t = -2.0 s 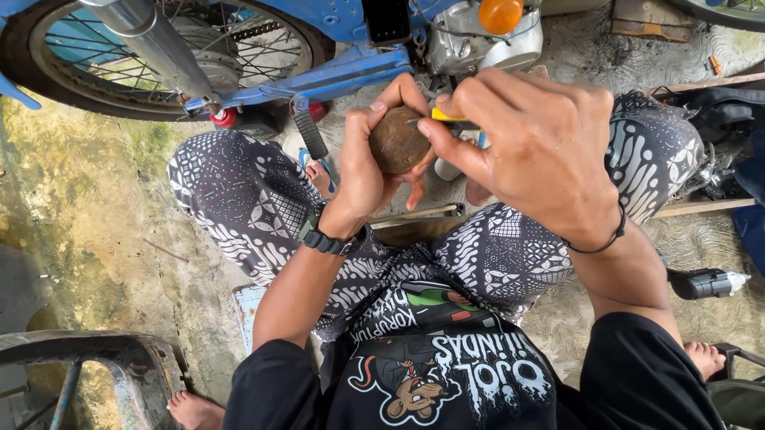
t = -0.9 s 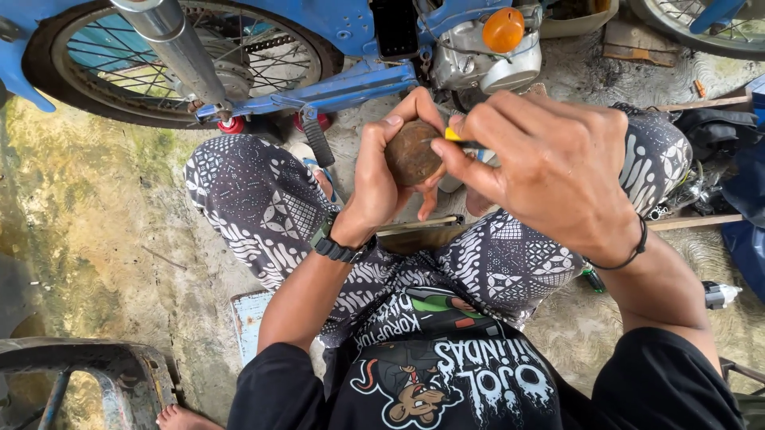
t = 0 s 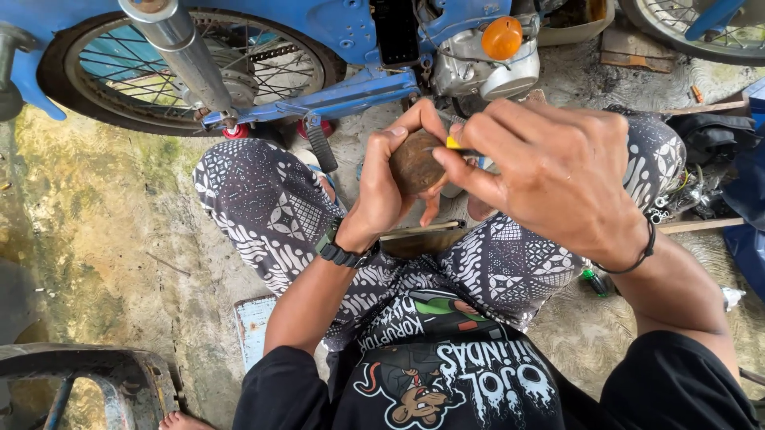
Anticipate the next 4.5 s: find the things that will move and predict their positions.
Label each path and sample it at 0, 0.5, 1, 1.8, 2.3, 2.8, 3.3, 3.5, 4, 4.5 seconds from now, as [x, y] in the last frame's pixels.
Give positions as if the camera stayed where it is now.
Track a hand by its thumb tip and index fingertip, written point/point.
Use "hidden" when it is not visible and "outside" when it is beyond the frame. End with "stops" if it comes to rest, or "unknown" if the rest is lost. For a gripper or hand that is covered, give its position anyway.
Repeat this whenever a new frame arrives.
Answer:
round rusty brown metal part: [417, 162] [417, 167] [411, 168] [392, 182] [395, 172] [403, 159] [397, 127] [399, 114] [396, 94] [394, 75]
yellow utility knife: [467, 147] [469, 142] [459, 150] [441, 156] [442, 149] [455, 127] [451, 99] [450, 90] [445, 72] [446, 54]
left hand: [407, 129]/[438, 154] [409, 132]/[435, 156] [401, 134]/[434, 157] [379, 149]/[408, 168] [381, 138]/[412, 160] [387, 125]/[419, 147] [383, 89]/[416, 117] [387, 75]/[418, 103] [382, 57]/[411, 84] [381, 36]/[410, 67]
right hand: [430, 139]/[486, 153] [434, 130]/[489, 150] [424, 141]/[483, 154] [406, 149]/[464, 158] [407, 150]/[466, 153] [414, 126]/[470, 135] [411, 104]/[464, 109] [409, 96]/[469, 98] [408, 73]/[469, 82] [411, 54]/[470, 61]

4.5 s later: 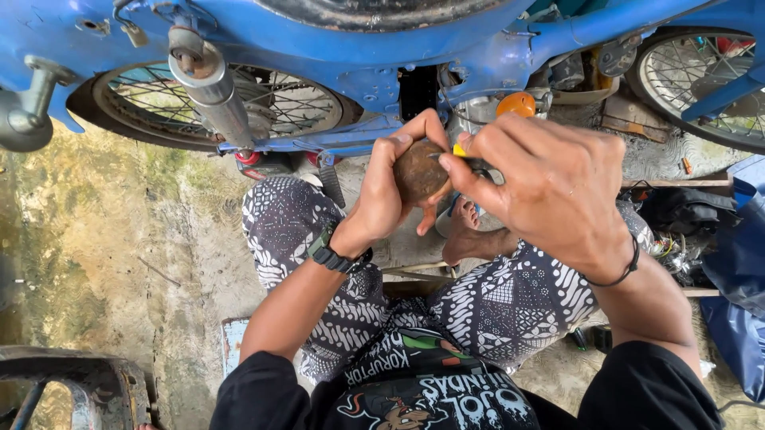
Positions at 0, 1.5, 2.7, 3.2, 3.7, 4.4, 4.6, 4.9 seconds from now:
round rusty brown metal part: [422, 171] [422, 162] [425, 151] [421, 132] [402, 112] [418, 127] [418, 126] [419, 133]
yellow utility knife: [471, 155] [469, 151] [472, 137] [483, 115] [463, 102] [469, 131] stops
left hand: [415, 137]/[437, 164] [415, 133]/[437, 156] [419, 123]/[440, 146] [406, 94]/[445, 118] [372, 75]/[425, 89] [444, 125]/[438, 112] [442, 128]/[438, 112] [442, 133]/[438, 117]
right hand: [439, 150]/[493, 165] [434, 147]/[487, 160] [442, 135]/[485, 146] [446, 121]/[478, 105] [459, 110]/[449, 74] [447, 132]/[459, 116] stops

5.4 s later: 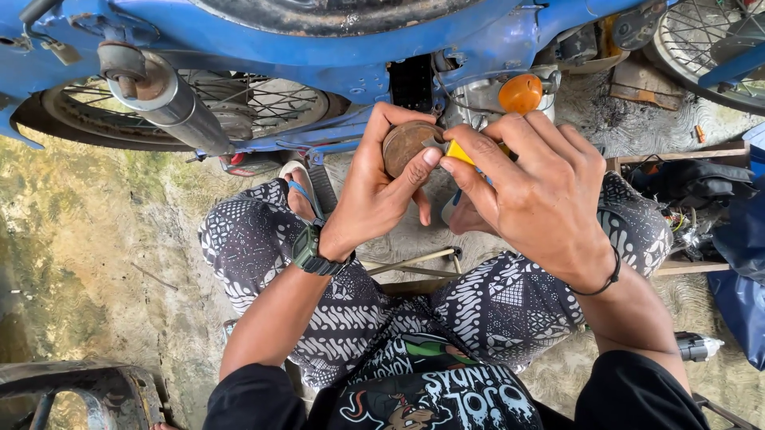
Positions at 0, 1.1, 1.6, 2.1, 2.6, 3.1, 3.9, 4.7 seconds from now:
round rusty brown metal part: [411, 148] [407, 148] [396, 138] [376, 138] [405, 146] [401, 144] [407, 151] [406, 173]
yellow utility knife: [466, 153] [460, 154] [700, 82] [521, 46] [462, 157] [459, 151] [462, 139] [455, 176]
left hand: [436, 152]/[431, 127] [429, 147]/[421, 125] [376, 135]/[405, 110] [368, 137]/[384, 112] [409, 154]/[421, 120] [385, 144]/[417, 108] [384, 148]/[412, 123] [378, 154]/[414, 148]
right hand: [440, 155]/[453, 136] [437, 150]/[445, 129] outside/[713, 67] [456, 118]/[444, 29] [436, 159]/[463, 146] [434, 149]/[452, 140] [438, 136]/[452, 128] [419, 170]/[449, 167]

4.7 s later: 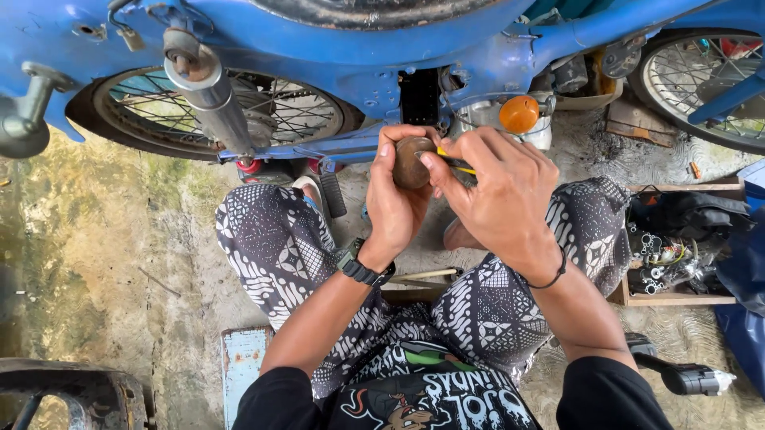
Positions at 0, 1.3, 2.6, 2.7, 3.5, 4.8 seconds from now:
round rusty brown metal part: [414, 162] [419, 196] [419, 201] [420, 201] [427, 179] [420, 175]
yellow utility knife: [458, 165] [457, 200] [461, 202] [460, 204] [473, 178] [463, 169]
left hand: [389, 143]/[421, 140] [394, 178]/[424, 171] [394, 189]/[422, 178] [394, 187]/[423, 178] [403, 164]/[431, 154] [393, 161]/[423, 154]
right hand: [426, 156]/[452, 158] [427, 192]/[461, 196] [429, 198]/[462, 202] [430, 196]/[463, 201] [439, 170]/[477, 178] [425, 171]/[463, 181]

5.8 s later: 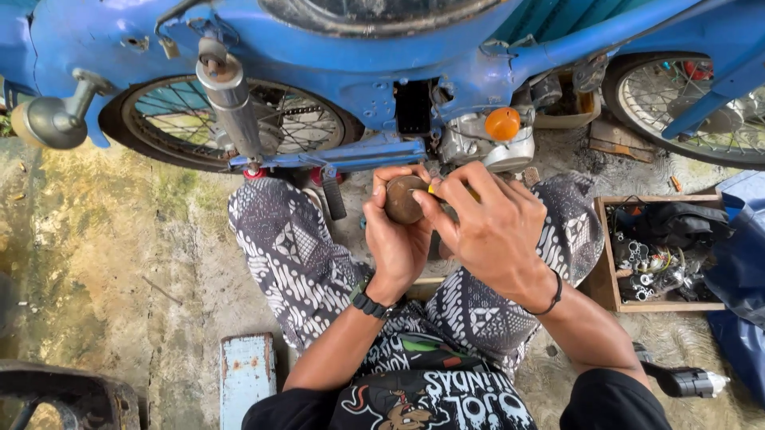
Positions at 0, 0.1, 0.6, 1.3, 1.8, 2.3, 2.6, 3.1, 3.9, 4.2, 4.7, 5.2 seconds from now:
round rusty brown metal part: [406, 198] [404, 204] [413, 215] [414, 219] [413, 215] [415, 219] [424, 215] [425, 212] [416, 218] [428, 220] [425, 220] [418, 221]
yellow utility knife: [446, 192] [442, 205] [456, 215] [455, 222] [455, 214] [454, 222] [468, 217] [472, 206] [457, 221] [466, 221] [464, 218] [457, 222]
left hand: [382, 186]/[405, 177] [382, 190]/[405, 182] [389, 203]/[415, 195] [389, 205]/[416, 198] [388, 202]/[416, 194] [392, 205]/[419, 196] [401, 199]/[430, 192] [399, 199]/[427, 190] [395, 201]/[424, 195] [405, 205]/[433, 198] [405, 204]/[436, 200] [401, 207]/[428, 201]
right hand: [414, 193]/[445, 200] [413, 202]/[445, 207] [420, 217]/[457, 227] [422, 217]/[458, 229] [416, 217]/[451, 224] [423, 218]/[455, 230] [431, 216]/[469, 219] [428, 214]/[468, 217] [422, 220]/[457, 220] [435, 220]/[465, 225] [433, 222]/[466, 226] [427, 222]/[461, 224]

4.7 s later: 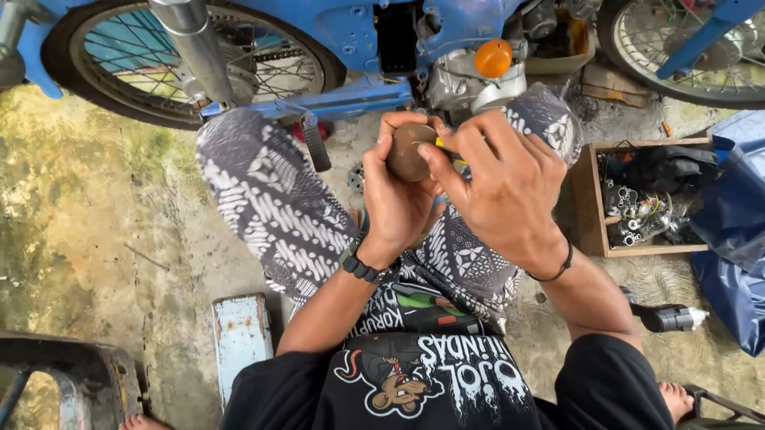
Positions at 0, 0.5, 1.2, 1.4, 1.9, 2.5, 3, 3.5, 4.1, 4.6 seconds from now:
round rusty brown metal part: [412, 152] [405, 154] [400, 158] [393, 177] [385, 187] [352, 167] [354, 157] [342, 156] [331, 160] [326, 161]
yellow utility knife: [454, 145] [446, 152] [439, 158] [427, 179] [429, 227] [396, 208] [398, 202] [389, 199] [381, 203] [378, 201]
left hand: [390, 135]/[423, 129] [386, 140]/[415, 132] [379, 146]/[406, 137] [376, 162]/[401, 157] [393, 169]/[403, 172] [357, 147]/[370, 152] [359, 141]/[373, 147] [348, 137]/[358, 141] [332, 139]/[344, 142] [325, 139]/[337, 141]
right hand: [420, 150]/[456, 155] [414, 151]/[451, 155] [409, 159]/[445, 164] [403, 183]/[431, 179] [448, 190]/[455, 164] [624, 93]/[633, 107] [606, 78]/[614, 88] [621, 115]/[613, 125] [606, 124]/[577, 130] [562, 152]/[546, 156]

